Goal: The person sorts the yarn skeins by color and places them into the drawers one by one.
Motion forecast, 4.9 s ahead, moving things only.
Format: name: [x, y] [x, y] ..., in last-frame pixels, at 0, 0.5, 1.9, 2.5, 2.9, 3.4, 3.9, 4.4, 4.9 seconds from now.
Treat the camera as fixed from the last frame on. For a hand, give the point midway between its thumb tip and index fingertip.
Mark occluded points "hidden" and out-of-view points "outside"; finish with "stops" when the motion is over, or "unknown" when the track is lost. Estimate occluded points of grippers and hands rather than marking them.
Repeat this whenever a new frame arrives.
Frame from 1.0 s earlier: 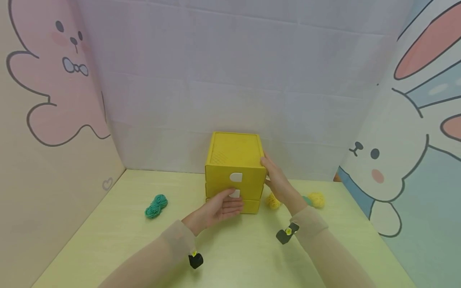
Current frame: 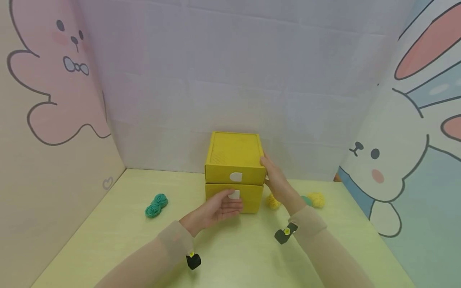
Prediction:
yellow middle drawer: [233, 192] [233, 194] [233, 204] stops
left hand: [236, 195] [235, 198] [235, 218] [233, 222] [218, 232] [184, 213] [163, 197] [159, 203] [165, 197]

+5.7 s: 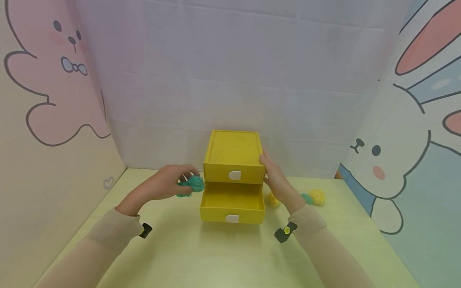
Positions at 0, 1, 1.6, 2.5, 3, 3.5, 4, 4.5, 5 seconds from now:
teal yarn skein: [191, 186] [235, 197] [248, 200] [251, 201] [247, 204] stops
left hand: [195, 185] [239, 200] [251, 203] [253, 204] [250, 196] [232, 162] [209, 143] [204, 147] [207, 150]

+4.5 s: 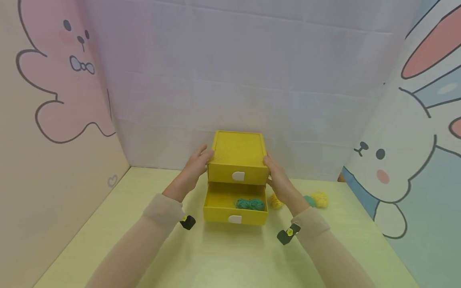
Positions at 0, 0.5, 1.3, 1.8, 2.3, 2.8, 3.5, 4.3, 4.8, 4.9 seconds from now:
green yarn ball: [309, 201] [309, 201] [309, 201] [309, 201] [309, 201] [309, 201] [305, 206] [299, 204] [282, 194] [276, 193]

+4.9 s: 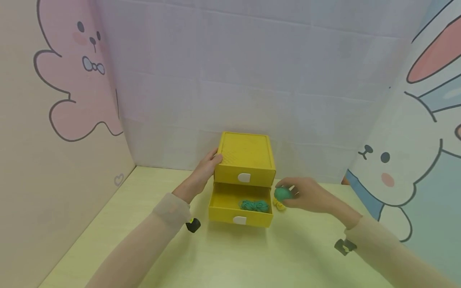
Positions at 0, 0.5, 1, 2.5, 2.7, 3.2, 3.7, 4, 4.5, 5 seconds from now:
green yarn ball: [283, 194] [251, 193] [231, 197] [223, 203] stops
right hand: [278, 196] [247, 196] [227, 197] [236, 198] [250, 192] [274, 203] [273, 226] [267, 235] [253, 236] [241, 222]

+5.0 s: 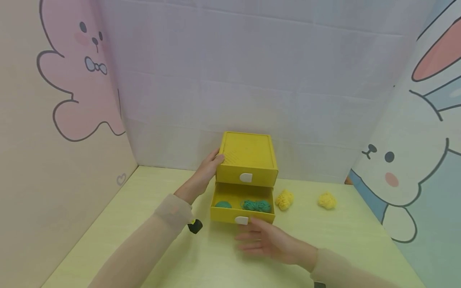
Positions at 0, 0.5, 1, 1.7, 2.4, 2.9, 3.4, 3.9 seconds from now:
yellow middle drawer: [243, 206] [243, 204] [244, 199] [244, 192] stops
right hand: [243, 222] [240, 215] [241, 206] [242, 196] [242, 194] [243, 196] [249, 206] [248, 210]

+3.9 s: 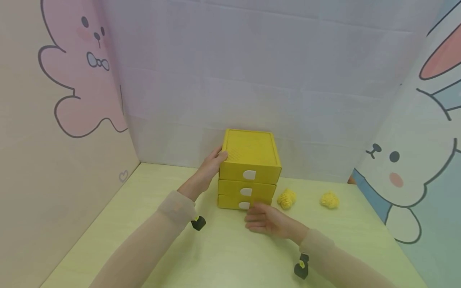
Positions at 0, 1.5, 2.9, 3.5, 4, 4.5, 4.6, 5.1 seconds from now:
yellow bottom drawer: [245, 204] [244, 206] [243, 215] [243, 218] stops
right hand: [250, 209] [242, 212] [240, 231] [240, 238] [251, 248] [283, 234] [287, 230] [293, 209]

